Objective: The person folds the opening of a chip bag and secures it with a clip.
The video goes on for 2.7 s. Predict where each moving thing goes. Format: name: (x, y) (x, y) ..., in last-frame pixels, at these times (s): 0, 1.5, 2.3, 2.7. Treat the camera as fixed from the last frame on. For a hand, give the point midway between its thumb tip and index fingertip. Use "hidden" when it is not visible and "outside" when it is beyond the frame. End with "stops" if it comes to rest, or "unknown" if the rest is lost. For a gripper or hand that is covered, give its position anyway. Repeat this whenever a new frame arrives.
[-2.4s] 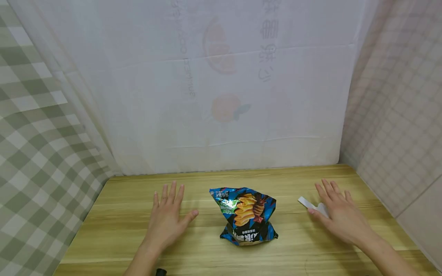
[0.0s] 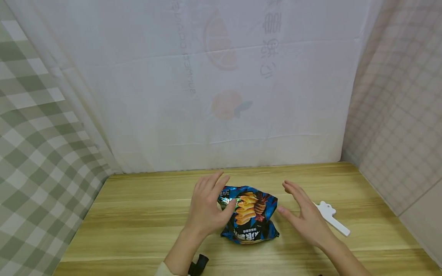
left hand: (237, 189) (254, 188) (250, 191) (248, 191)
right hand: (285, 196) (276, 202) (277, 205) (278, 205)

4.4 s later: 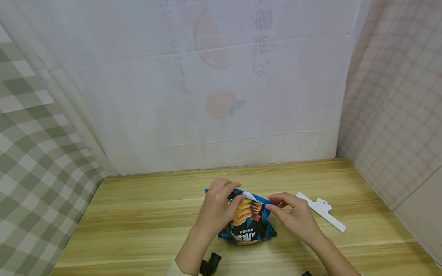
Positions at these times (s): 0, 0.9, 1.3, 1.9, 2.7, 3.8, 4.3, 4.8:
white bag clip: (321, 211) (321, 211) (321, 211) (321, 211) (321, 211) (320, 210) (310, 206) (303, 207)
right hand: (272, 206) (272, 207) (272, 207) (272, 206) (273, 206) (326, 210) (317, 209) (312, 208)

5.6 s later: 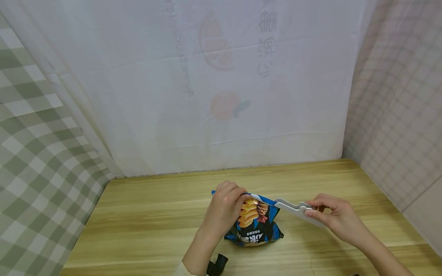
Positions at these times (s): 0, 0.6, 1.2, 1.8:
white bag clip: (301, 211) (289, 209) (282, 204) (275, 202)
right hand: (311, 213) (300, 211) (293, 207) (286, 205)

